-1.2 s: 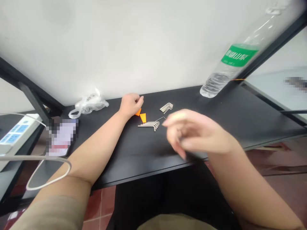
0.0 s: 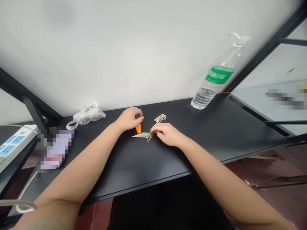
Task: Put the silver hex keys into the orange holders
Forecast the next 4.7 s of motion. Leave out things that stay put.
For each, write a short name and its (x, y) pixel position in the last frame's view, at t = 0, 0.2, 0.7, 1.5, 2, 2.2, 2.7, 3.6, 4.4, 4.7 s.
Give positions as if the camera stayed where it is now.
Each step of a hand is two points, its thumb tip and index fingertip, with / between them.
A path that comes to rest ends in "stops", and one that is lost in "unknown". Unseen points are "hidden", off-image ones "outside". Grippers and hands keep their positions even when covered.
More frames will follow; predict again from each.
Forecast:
orange hex key holder: (139, 129) (139, 128) (139, 122) (134, 117) (139, 117) stops
large silver hex key: (159, 116) (159, 116) (159, 116) (159, 116) (159, 116) (159, 116) (154, 109) (158, 105) (141, 109) (140, 108)
thin silver hex key: (153, 132) (156, 125) hidden hidden hidden hidden hidden hidden hidden hidden
left hand: (142, 118)/(140, 120) (139, 127)/(139, 123) (141, 127)/(140, 118) (135, 121)/(135, 114) (139, 123)/(141, 114) (139, 122)/(141, 114) (140, 123)/(141, 114) (139, 123)/(141, 113) (142, 124)/(144, 115) (141, 122)/(142, 112)
right hand: (159, 132)/(151, 135) (161, 126)/(154, 127) (164, 121)/(160, 120) (159, 118)/(158, 120) (158, 117)/(157, 119) (158, 118)/(158, 121) (159, 116)/(155, 117) (165, 112)/(164, 110) (154, 122)/(142, 115) (155, 118)/(147, 103)

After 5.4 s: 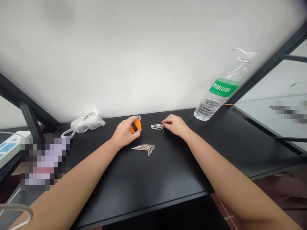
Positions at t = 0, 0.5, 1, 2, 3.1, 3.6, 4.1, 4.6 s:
orange hex key holder: (138, 125) (137, 126) (136, 127) (139, 129) (150, 132) (151, 133) (140, 126) (140, 126)
large silver hex key: (137, 118) (138, 120) (137, 120) (138, 126) (151, 126) (151, 126) (141, 120) (141, 120)
silver hex key: (156, 125) (157, 121) (148, 125) (148, 127) (154, 130) (154, 129) (142, 122) (142, 122)
silver hex key: (156, 127) (156, 127) (156, 127) (156, 127) (156, 127) (156, 127) (156, 127) (164, 125)
left hand: (139, 130)/(139, 119) (139, 133)/(141, 120) (137, 132)/(139, 120) (141, 135)/(138, 126) (150, 139)/(150, 127) (154, 142)/(154, 129) (143, 132)/(142, 122) (143, 132)/(143, 122)
right hand: (165, 124)/(163, 124) (164, 123)/(161, 123) (155, 126)/(150, 126) (155, 128)/(150, 129) (154, 129)/(153, 126) (155, 128)/(154, 124) (165, 124)/(162, 124) (171, 128)/(168, 126)

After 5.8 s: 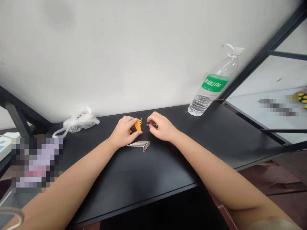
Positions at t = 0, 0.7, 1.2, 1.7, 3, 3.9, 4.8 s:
silver hex key: hidden (161, 123) (146, 124) (145, 124) (141, 126) hidden hidden
small silver hex key: hidden (152, 125) (152, 125) (152, 125) (152, 125) (145, 126) (144, 127)
right hand: (152, 127)/(148, 125) (165, 126)/(165, 125) (152, 124)/(147, 125) (152, 125)/(146, 127) (160, 124)/(159, 126) (153, 127)/(150, 129) (152, 127)/(148, 130)

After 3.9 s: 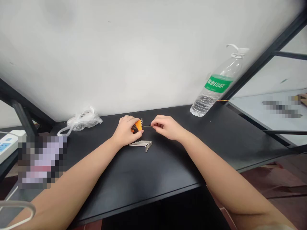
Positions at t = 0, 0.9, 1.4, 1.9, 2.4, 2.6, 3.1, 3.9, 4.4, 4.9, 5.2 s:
small silver hex key: hidden hidden hidden hidden (153, 125) (153, 125) (161, 123) (146, 128) stops
right hand: (156, 127)/(153, 129) (154, 126)/(150, 129) (153, 128)/(148, 131) (149, 132)/(146, 131) (161, 123)/(159, 124) (159, 124)/(158, 124) (166, 129)/(166, 129) (153, 128)/(150, 131) stops

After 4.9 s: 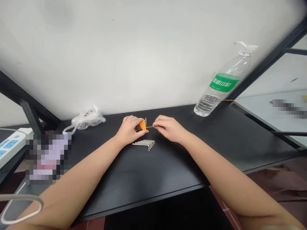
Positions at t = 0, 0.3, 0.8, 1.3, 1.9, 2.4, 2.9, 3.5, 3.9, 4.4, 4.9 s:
orange hex key holder: (143, 125) (143, 125) (143, 125) (143, 124) (143, 124) (143, 125) (143, 125) (145, 126) (147, 126) (152, 125) (147, 121)
large silver hex key: (144, 119) (144, 119) (145, 119) (145, 118) (145, 119) (145, 118) (145, 120) (147, 120) (149, 120) (151, 120) (146, 117)
thin silver hex key: hidden hidden hidden (159, 128) (149, 129) (149, 129) (149, 129) (146, 130) hidden hidden hidden
left hand: (147, 132)/(145, 122) (147, 132)/(145, 122) (148, 132)/(146, 122) (146, 131)/(146, 121) (147, 132)/(146, 121) (147, 132)/(146, 121) (147, 133)/(146, 121) (147, 132)/(148, 122) (148, 133)/(150, 118) (133, 131)/(135, 127) (135, 122)/(138, 117)
right hand: (157, 127)/(153, 130) (157, 127)/(152, 130) (157, 128)/(153, 127) (165, 132)/(165, 133) (157, 130)/(154, 133) (157, 129)/(153, 132) (159, 130)/(156, 135) (152, 135)/(149, 138) (149, 124)/(148, 121) (154, 122)/(154, 118) (156, 126)/(148, 120)

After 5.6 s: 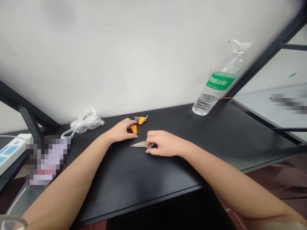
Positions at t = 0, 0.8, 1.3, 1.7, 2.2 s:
orange hex key holder: (134, 129) (134, 126) (133, 125) (139, 124) (140, 123)
long silver hex key: (139, 146) (140, 165) (141, 170) (152, 121) (151, 122)
left hand: (138, 136)/(139, 122) (134, 131)/(136, 118) (134, 130)/(135, 119) (140, 131)/(140, 119) (141, 130)/(141, 118)
right hand: (149, 151)/(150, 149) (146, 158)/(145, 160) (147, 160)/(142, 163) (157, 123)/(157, 123) (156, 124)/(156, 125)

